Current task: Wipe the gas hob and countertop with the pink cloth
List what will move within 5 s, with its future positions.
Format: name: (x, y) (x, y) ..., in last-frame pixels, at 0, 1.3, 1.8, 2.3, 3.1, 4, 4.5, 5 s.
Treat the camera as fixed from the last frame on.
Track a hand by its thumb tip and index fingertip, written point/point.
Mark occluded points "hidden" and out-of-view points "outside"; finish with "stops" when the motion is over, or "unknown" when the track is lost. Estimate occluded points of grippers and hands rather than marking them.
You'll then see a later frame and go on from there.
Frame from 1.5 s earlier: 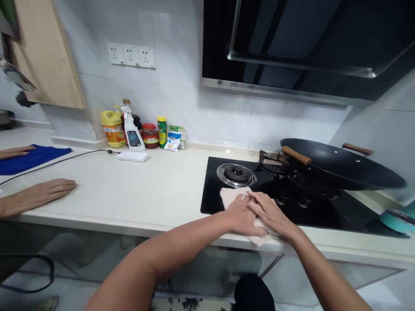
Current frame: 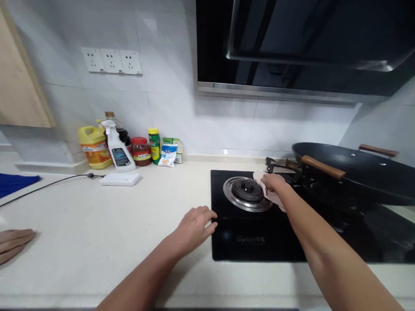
pink cloth: (271, 190) hidden hidden (209, 214) (248, 245) (296, 251) (367, 249) (308, 243)

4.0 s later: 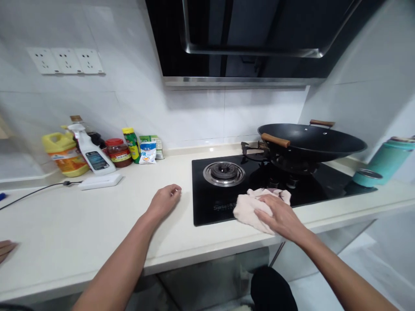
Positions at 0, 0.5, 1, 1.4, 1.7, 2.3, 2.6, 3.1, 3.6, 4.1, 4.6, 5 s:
pink cloth: (259, 208) (311, 197) (271, 201) (238, 205) (242, 186) (220, 167) (213, 161) (178, 173) (188, 213) (176, 223) (179, 219) (181, 202)
left hand: (180, 193)/(182, 192) (180, 194)/(183, 194) (180, 196)/(184, 196) (180, 197)/(184, 197) (181, 196)/(184, 197) (187, 202)/(190, 204) (188, 206)/(189, 208) (173, 187)/(177, 182) (178, 199)/(177, 190) (191, 225)/(183, 208) (198, 229)/(189, 214) (197, 201)/(187, 186)
right hand: (258, 210)/(257, 203) (306, 192)/(307, 187) unknown

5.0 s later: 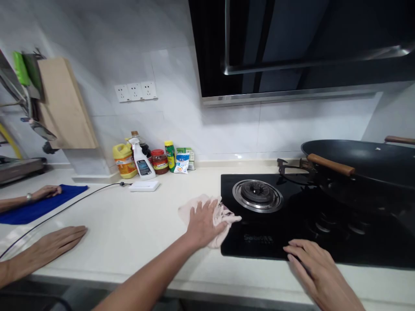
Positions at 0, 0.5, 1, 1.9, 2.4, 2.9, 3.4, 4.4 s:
pink cloth: (209, 218) (208, 180) (195, 184) (146, 255) (178, 215) (203, 267) (206, 281) (169, 270)
left hand: (225, 222)/(216, 202) (220, 182)/(210, 171) (206, 185)/(199, 178) (153, 262)/(155, 237) (196, 217)/(189, 202) (217, 284)/(217, 252) outside/(213, 279) (164, 288)/(173, 260)

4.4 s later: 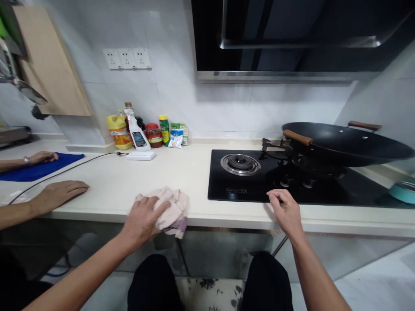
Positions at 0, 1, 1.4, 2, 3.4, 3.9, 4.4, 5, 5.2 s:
pink cloth: (165, 211) (262, 223) (254, 208) (246, 198) hidden (249, 153) (217, 156) (230, 189) (243, 189)
left hand: (162, 222)/(168, 205) (229, 211)/(235, 204) (210, 171)/(210, 172) (206, 171)/(208, 172) (210, 174)/(212, 175) (208, 172)/(210, 173) (204, 167)/(205, 169) (198, 166)/(200, 169) (199, 167)/(201, 170)
right hand: (271, 195)/(267, 197) (239, 225)/(244, 203) (234, 193)/(237, 189) (227, 187)/(228, 180) unknown

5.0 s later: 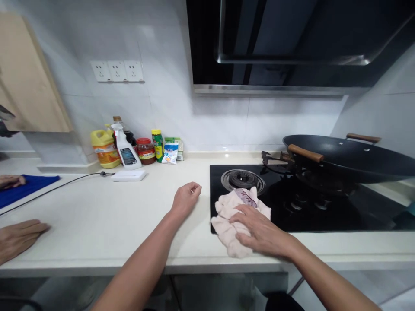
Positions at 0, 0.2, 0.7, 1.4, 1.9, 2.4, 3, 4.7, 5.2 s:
pink cloth: (239, 219) (254, 218) (223, 177) (228, 210) (273, 205) (273, 217) (365, 236) (334, 198) (310, 187)
left hand: (199, 189)/(201, 192) (200, 190)/(201, 194) (198, 189)/(200, 192) (200, 191)/(202, 193) (205, 194)/(205, 197) (206, 198)/(206, 200) (208, 198)/(208, 200) (212, 200)/(210, 201) (213, 201)/(211, 202)
right hand: (239, 237)/(230, 226) (254, 234)/(246, 223) (221, 173)/(217, 163) (221, 227)/(219, 208) (260, 206)/(266, 194) (269, 221)/(265, 212) (363, 234)/(369, 233) (321, 191)/(314, 182) (304, 184)/(306, 185)

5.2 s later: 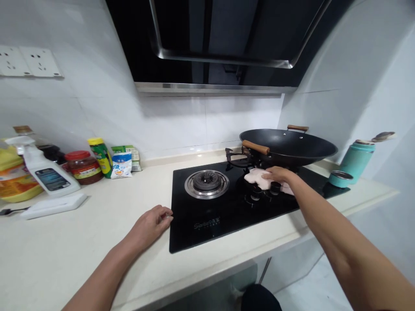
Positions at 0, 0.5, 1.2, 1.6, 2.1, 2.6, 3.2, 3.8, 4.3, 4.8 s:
pink cloth: (266, 179) (231, 173) (180, 180) (180, 217) (229, 174) (220, 206) (289, 214) (297, 195) (290, 218) (277, 226)
left hand: (172, 217)/(172, 217) (173, 219)/(175, 218) (163, 208)/(165, 207) (154, 205)/(156, 206) (158, 206)/(159, 210) (162, 209)/(162, 213) (165, 211)/(165, 214) (167, 212)/(166, 214) (170, 230)/(170, 225) (138, 268)/(139, 261)
right hand: (261, 177)/(263, 178) (221, 169)/(228, 166) (170, 192)/(173, 180) (182, 239)/(177, 224) (225, 182)/(225, 168) (206, 223)/(210, 207) (291, 211)/(284, 203) (284, 191)/(286, 190) (289, 214)/(286, 200) (264, 221)/(271, 214)

